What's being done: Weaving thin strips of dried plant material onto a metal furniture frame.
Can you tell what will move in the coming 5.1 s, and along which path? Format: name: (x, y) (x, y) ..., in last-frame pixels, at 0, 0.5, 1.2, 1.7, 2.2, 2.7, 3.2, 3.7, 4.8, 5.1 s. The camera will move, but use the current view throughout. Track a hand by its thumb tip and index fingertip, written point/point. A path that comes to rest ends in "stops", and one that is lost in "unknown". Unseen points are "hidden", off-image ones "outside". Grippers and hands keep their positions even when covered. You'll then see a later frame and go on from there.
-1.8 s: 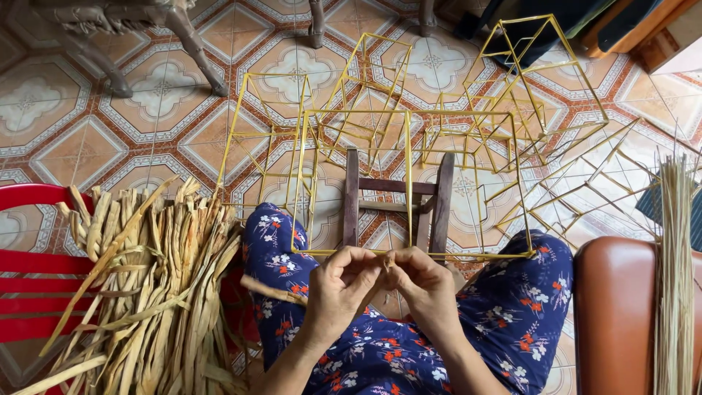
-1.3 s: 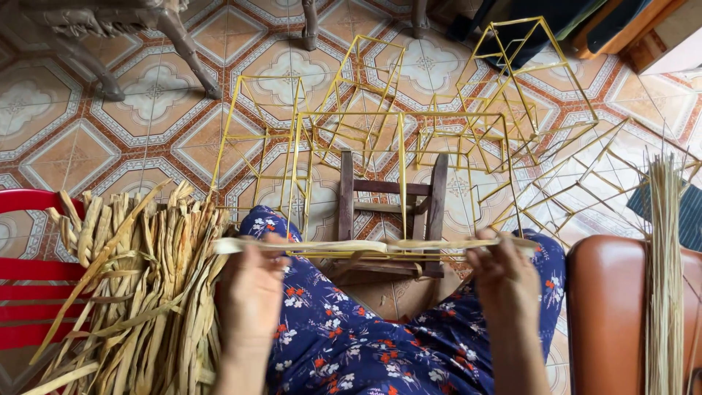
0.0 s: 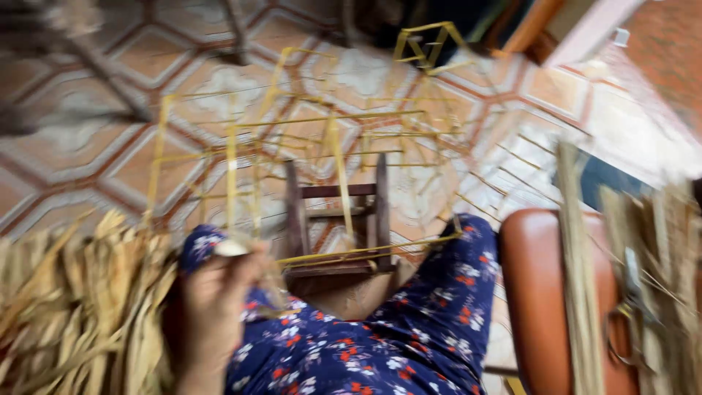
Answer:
wide dried plant strip: (261, 269) (356, 247) (362, 257) (317, 238) (284, 231) (253, 230) (291, 255) (318, 288) (390, 294) (390, 294)
left hand: (254, 259)/(262, 252) (319, 254)/(320, 240) (339, 301)/(334, 301) (308, 226)/(310, 219) (238, 197)/(246, 191) (151, 189)/(170, 188) (176, 217)/(194, 217) (303, 281)/(311, 276) (226, 255)/(231, 247) (222, 252)/(232, 244)
right hand: (676, 307)/(663, 285) (356, 259)/(343, 261) (373, 238)/(361, 238) (335, 255)/(325, 255) (335, 270)/(322, 276) (376, 281)/(368, 281) (416, 299)/(409, 299) (330, 305)/(326, 291) (384, 253)/(382, 251) (385, 248)/(383, 246)

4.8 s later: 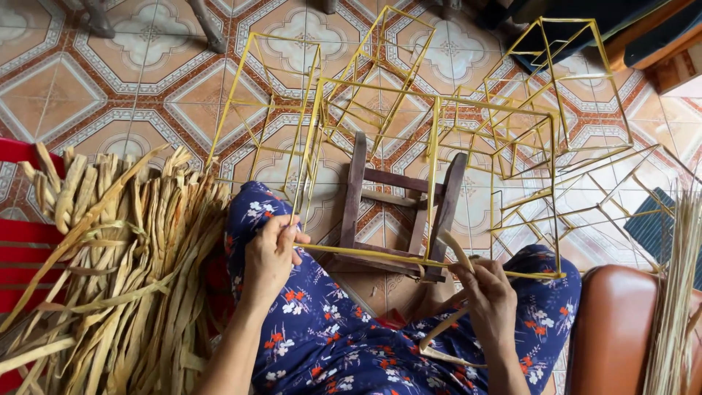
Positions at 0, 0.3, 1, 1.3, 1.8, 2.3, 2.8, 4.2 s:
wide dried plant strip: (455, 313) (455, 313) (461, 304) (458, 301) (453, 294) (450, 295) (460, 299) (460, 302)
yellow metal wire frame: (430, 179) (428, 176) (432, 177) (427, 177) (419, 169) (418, 175) (426, 179) (417, 185)
left hand: (292, 226)/(297, 219) (289, 223)/(297, 216) (305, 215)/(288, 190) (386, 313)/(389, 302) (384, 271)/(380, 241) (374, 273)/(374, 244) (374, 266)/(373, 242) (278, 218)/(281, 203)
right hand: (458, 268)/(454, 264) (461, 263)/(457, 260) (468, 255)/(459, 254) (466, 254)/(456, 254) (459, 250)/(450, 250) (456, 251)/(448, 249) (463, 249)/(453, 249) (465, 254)/(454, 257)

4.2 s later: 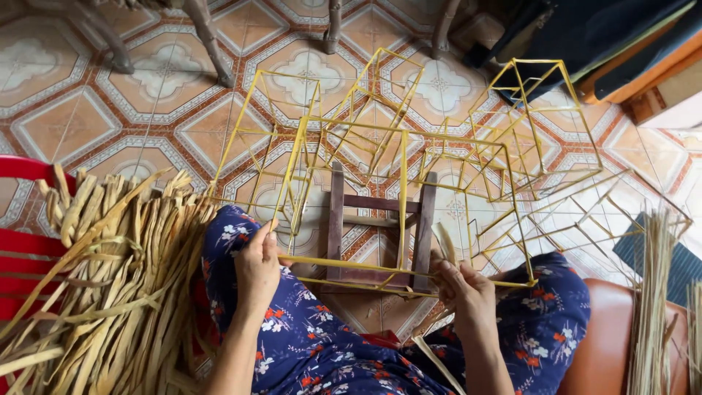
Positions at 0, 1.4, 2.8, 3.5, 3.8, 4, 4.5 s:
wide dried plant strip: (444, 309) (306, 278) (359, 277) (315, 285) (311, 286) (311, 284) (305, 221)
yellow metal wire frame: (401, 202) (416, 212) stops
left hand: (274, 233)/(276, 220) (278, 272)/(284, 259) (290, 280)/(285, 263) (295, 271)/(293, 270) (293, 273)/(298, 263) (295, 277)/(302, 265) (304, 257)/(300, 260)
right hand: (446, 264)/(437, 268) (307, 292)/(296, 298) (339, 240)/(311, 243) (309, 304)/(314, 273) (307, 311)/(305, 316) (311, 295)/(297, 301) (432, 230)/(414, 226)

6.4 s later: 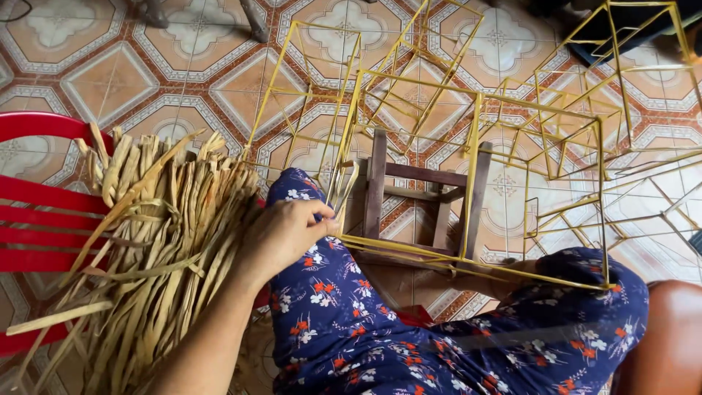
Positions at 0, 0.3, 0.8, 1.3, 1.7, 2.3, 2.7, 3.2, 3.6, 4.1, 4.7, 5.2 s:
wide dried plant strip: (343, 197) (342, 196) (347, 197) (347, 197) (347, 197) (341, 209) (342, 181) (347, 197) (344, 200) (336, 200) (339, 200) (338, 188)
thin pale reed strip: hidden (504, 276) (480, 240) (462, 234) (471, 268) (469, 198) (611, 266) (515, 180) (465, 164) (422, 170) (370, 175) (366, 161)
left hand: (337, 224)/(330, 218) (335, 231)/(330, 229) (393, 292)/(404, 277) (314, 295)/(328, 293) (353, 295)/(361, 287) (341, 237)/(335, 238) (336, 218)/(330, 215) (347, 225)/(344, 220) (346, 224)/(345, 221) (338, 223)/(336, 224) (340, 221)/(337, 220) (342, 221)/(332, 210)

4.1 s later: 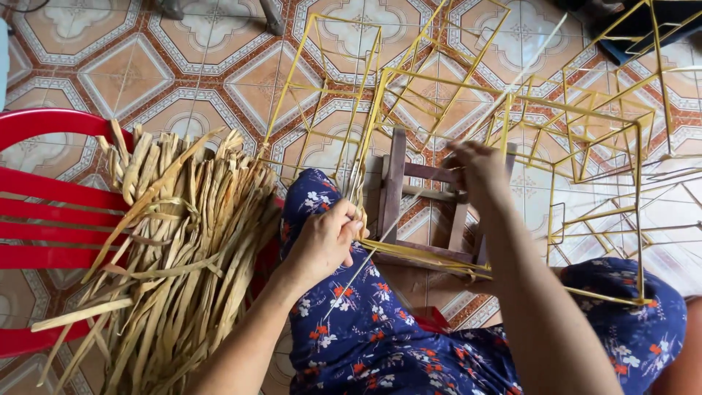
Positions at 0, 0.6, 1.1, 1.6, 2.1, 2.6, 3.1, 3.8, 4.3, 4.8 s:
wide dried plant strip: (356, 197) (359, 198) (359, 186) (375, 185) (390, 185) stops
thin pale reed strip: (444, 165) (392, 172) (387, 157) (483, 110) (567, 104) (617, 144) (635, 238) (629, 251) (619, 252) (605, 233)
left hand: (358, 222)/(357, 222) (361, 220)/(358, 218) (363, 220)/(353, 208) (371, 221)/(363, 204) (370, 210)/(370, 185) (654, 173)/(677, 146) (641, 248)/(683, 221) (632, 257)/(673, 241) (627, 257)/(658, 243) (596, 238)/(621, 229)
right hand: (456, 144)/(447, 146) (396, 158)/(385, 160) (386, 162)/(377, 157) (518, 76)/(510, 69) (610, 69)/(604, 72) (507, 207)/(507, 196) (626, 237)/(637, 225) (613, 243)/(619, 242) (606, 248)/(613, 250) (598, 233)/(601, 236)

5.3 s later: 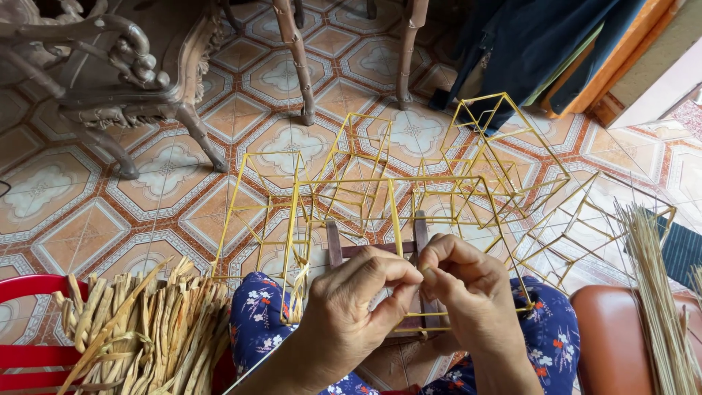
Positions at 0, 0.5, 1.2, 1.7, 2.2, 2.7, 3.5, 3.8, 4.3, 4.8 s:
thin pale reed strip: (421, 273) (423, 265) (421, 249) (408, 245) (428, 206) (433, 218) (438, 206) (402, 190) (450, 201) (440, 222)
left hand: (410, 286)/(409, 274) (414, 277)/(409, 262) (401, 267)/(391, 264) (401, 238)/(392, 230) (427, 204)/(416, 199) (438, 230)/(430, 217) (436, 215)/(436, 208) (378, 164)/(382, 165) (450, 219)/(450, 193) (435, 225)/(431, 216)
right hand: (428, 272)/(428, 269) (429, 260)/(425, 259) (441, 238)/(436, 238) (435, 225)/(429, 225) (416, 228)/(417, 219) (449, 210)/(450, 208) (481, 193)/(478, 194) (512, 188)/(507, 186) (453, 208)/(446, 204) (455, 212)/(452, 217)

